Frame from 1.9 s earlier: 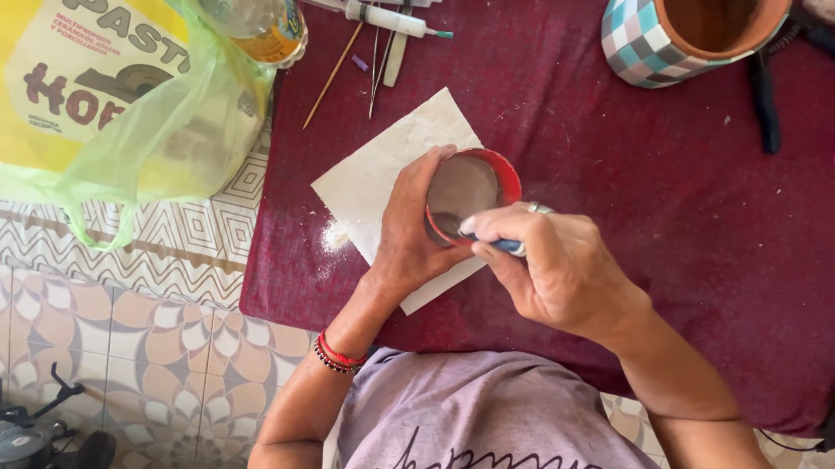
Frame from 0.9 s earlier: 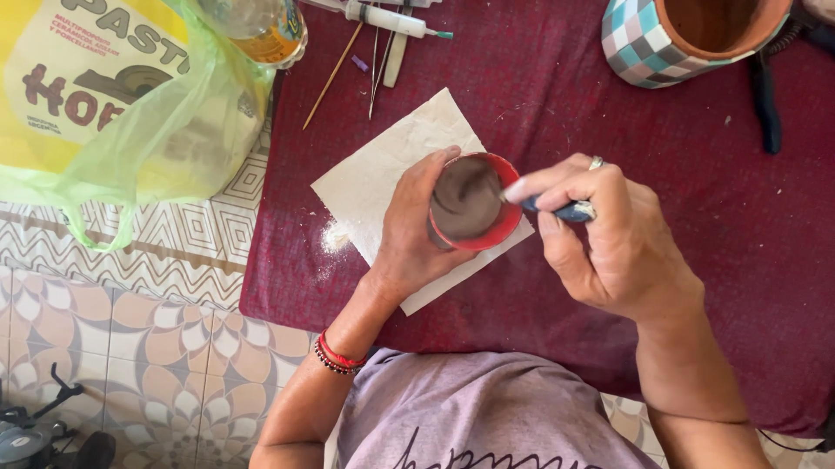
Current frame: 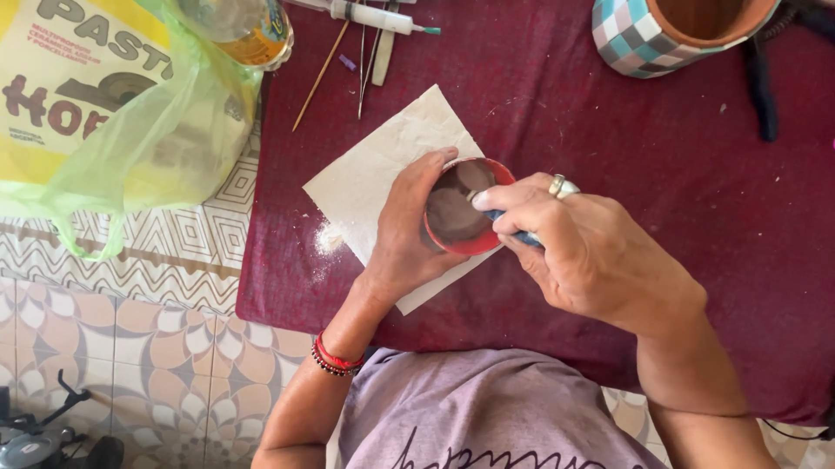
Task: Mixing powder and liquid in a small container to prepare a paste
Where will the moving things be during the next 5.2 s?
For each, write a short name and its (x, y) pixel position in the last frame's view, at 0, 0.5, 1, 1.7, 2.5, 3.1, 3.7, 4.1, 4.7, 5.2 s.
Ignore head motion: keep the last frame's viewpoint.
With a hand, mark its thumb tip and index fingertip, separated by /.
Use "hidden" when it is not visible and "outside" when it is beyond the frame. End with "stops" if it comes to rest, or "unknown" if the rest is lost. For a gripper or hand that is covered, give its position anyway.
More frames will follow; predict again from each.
small red mixing cup: (470, 206) (465, 204) (468, 207) (470, 208) (469, 203) (461, 194) (466, 211) (448, 205) (451, 204) (458, 197)
fork with dark blue handle: (496, 216) (494, 220) (491, 221) (504, 234) (494, 230) (505, 217) (506, 244) (479, 239) (478, 253) (521, 204)
left hand: (487, 239)/(447, 160) (482, 240)/(440, 161) (485, 241)/(445, 164) (487, 244)/(445, 163) (485, 239)/(443, 159) (481, 235)/(428, 151) (485, 239)/(446, 177) (452, 218)/(422, 188) (472, 235)/(408, 164) (476, 238)/(424, 156)
right hand: (503, 232)/(512, 227) (477, 230)/(479, 203) (481, 236)/(478, 204) (488, 238)/(487, 217) (487, 233)/(482, 210) (486, 227)/(482, 208) (496, 253)/(487, 238) (492, 240)/(483, 228) (471, 261)/(464, 231) (503, 220)/(497, 200)

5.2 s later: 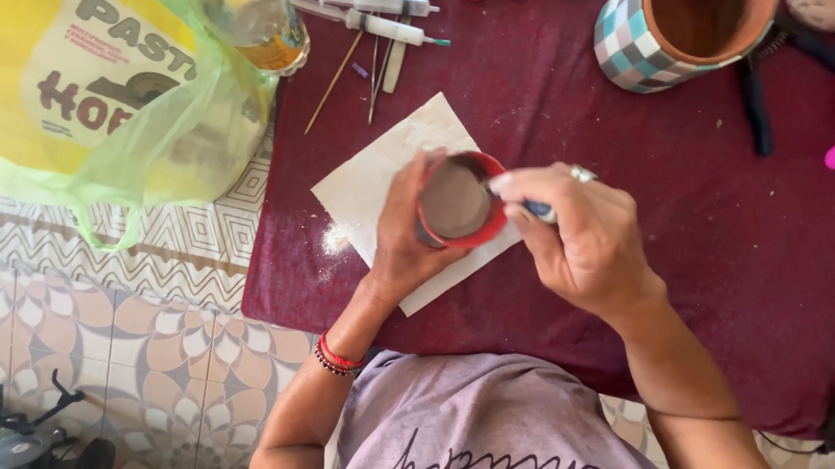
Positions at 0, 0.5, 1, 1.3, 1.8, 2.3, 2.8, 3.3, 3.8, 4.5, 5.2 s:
small red mixing cup: (463, 199) (476, 212) (477, 211) (477, 209) (480, 213) (476, 211) (476, 212) (472, 206) (472, 206) (469, 208) (459, 198)
fork with dark blue handle: (524, 203) (493, 240) (533, 200) (526, 210) (515, 232) (518, 231) (518, 222) (503, 238) (474, 232) (503, 212) (505, 192)
left hand: (479, 240)/(432, 159) (493, 248)/(452, 167) (493, 246)/(454, 169) (492, 246)/(453, 167) (493, 247)/(455, 170) (490, 245)/(453, 168) (490, 246)/(451, 170) (486, 243)/(447, 165) (485, 242)/(448, 166) (483, 239)/(447, 166) (474, 228)/(424, 162)
right hand: (507, 218)/(502, 200) (486, 243)/(482, 219) (518, 211)/(514, 195) (509, 218)/(505, 199) (502, 231)/(496, 215) (498, 235)/(500, 212) (497, 238)/(493, 213) (487, 250)/(480, 220) (493, 270)/(476, 250) (518, 234)/(515, 229) (526, 193)/(517, 184)

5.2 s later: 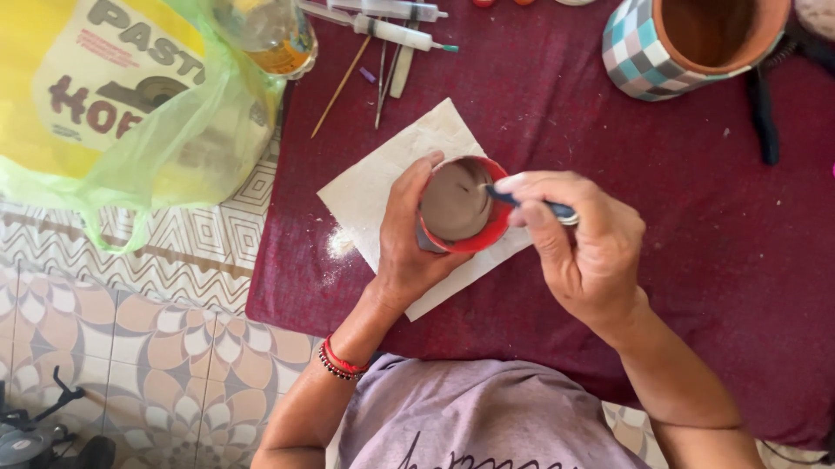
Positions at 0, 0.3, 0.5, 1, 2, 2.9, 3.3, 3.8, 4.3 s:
small red mixing cup: (465, 205) (453, 190) stops
fork with dark blue handle: (511, 199) (506, 189) (504, 177) stops
yellow powder packet in green plastic bag: (137, 98) (137, 98) (137, 98) (137, 98) (255, 233) (360, 177) (377, 180) (390, 171) (333, 229)
left hand: (480, 235)/(432, 169) (474, 231)/(403, 151) (451, 255)/(367, 160) (200, 158)/(85, 198) (148, 271)/(152, 302) (294, 259)/(275, 243) (319, 246)/(295, 219) (341, 240)/(321, 220) (241, 256)/(251, 280)
right hand: (534, 203)/(526, 194) (513, 169)/(530, 143) (493, 184)/(554, 123) (229, 143)/(239, 79) (356, 277)/(314, 216) (337, 306)/(295, 250) (326, 321)/(297, 255) (318, 313)/(300, 262) (313, 304)/(324, 230)

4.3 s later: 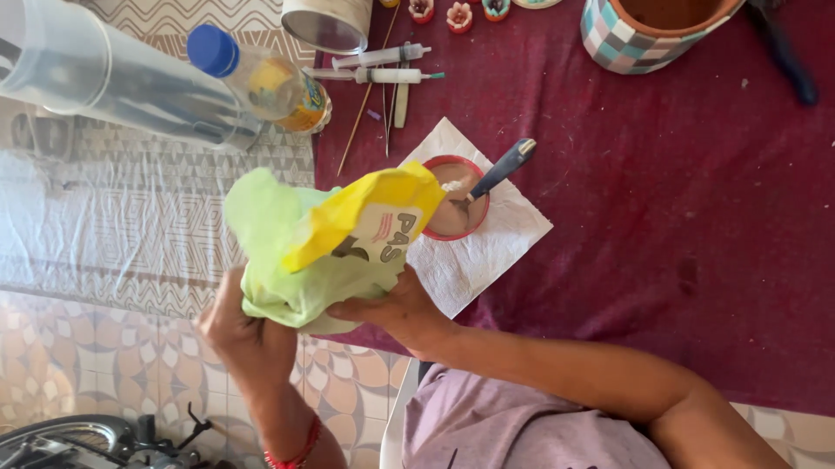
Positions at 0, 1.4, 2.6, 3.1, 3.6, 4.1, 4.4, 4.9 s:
small red mixing cup: (451, 198) (451, 198) (448, 198) (455, 211) stops
fork with dark blue handle: (488, 181) (488, 181) (445, 219) (469, 203) (454, 241) (459, 251) (470, 221) (469, 252)
yellow powder packet in green plastic bag: (333, 248) (256, 222) (174, 196) stops
left hand: (269, 279)/(278, 297) (206, 254)/(174, 260) (489, 267)/(389, 186) (476, 232)/(373, 197) (467, 244)/(414, 182) (472, 241)/(412, 183) (467, 246)/(415, 185) (476, 248)/(411, 185)
right hand: (331, 312)/(338, 251) (337, 294)/(360, 197) (422, 236)/(417, 216) (442, 225)/(436, 201) (431, 247)/(423, 239) (432, 259)/(433, 252) (436, 235)/(436, 218) (450, 267)/(437, 256)

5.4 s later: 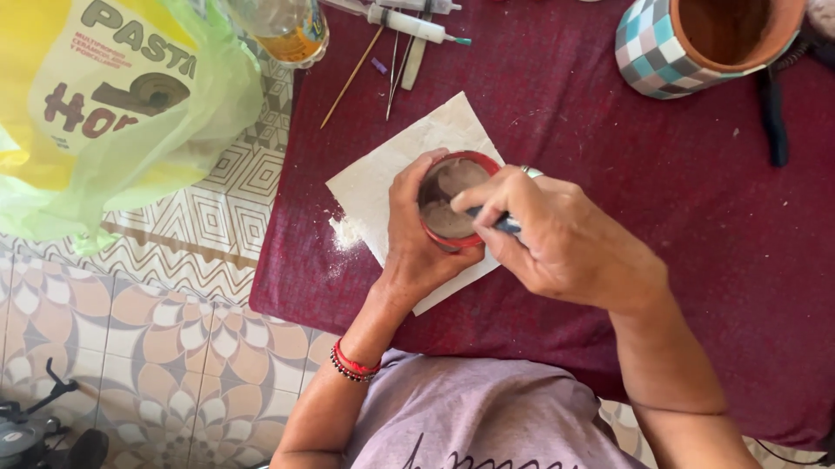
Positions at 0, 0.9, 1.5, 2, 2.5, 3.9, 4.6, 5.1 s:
fork with dark blue handle: (483, 215) (513, 209) (535, 179) (531, 242) (531, 232) (522, 197) (518, 260) (461, 225)
left hand: (476, 237)/(435, 158) (495, 238)/(455, 166) (482, 242)/(449, 161) (485, 234)/(434, 154) (481, 233)/(432, 155) (482, 231)/(430, 155) (478, 234)/(439, 156) (473, 213)/(430, 167)
right hand: (479, 231)/(489, 218) (487, 210)/(508, 202) (553, 148)/(584, 149) (511, 262)/(506, 243) (514, 240)/(527, 227) (521, 205)/(512, 181) (499, 270)/(490, 243) (467, 283)/(465, 267)

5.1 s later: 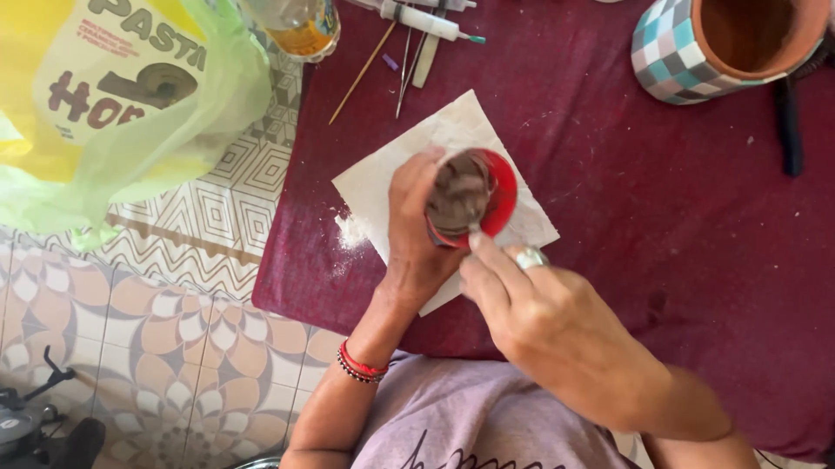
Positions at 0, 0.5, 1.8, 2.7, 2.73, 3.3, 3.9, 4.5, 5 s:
small red mixing cup: (471, 197) (479, 207) (473, 207) (473, 207) (472, 205) (471, 197) (473, 204) (473, 201) (455, 175)
fork with dark blue handle: (472, 228) (469, 235) (487, 235) (512, 208) (513, 201) (518, 235) (519, 198) (532, 232) (516, 156)
left hand: (483, 215)/(441, 168) (474, 207)/(442, 175) (495, 236)/(447, 173) (500, 229)/(450, 170) (500, 225)/(449, 169) (500, 229)/(448, 165) (503, 229)/(453, 168) (505, 230)/(460, 164) (482, 228)/(409, 135)
right hand: (477, 287)/(475, 271) (484, 280)/(459, 265) (475, 243)/(486, 221) (499, 231)/(511, 198) (501, 219)/(517, 185) (497, 239)/(504, 215) (511, 213)/(519, 194) (517, 241)/(527, 219) (514, 163)/(535, 149)

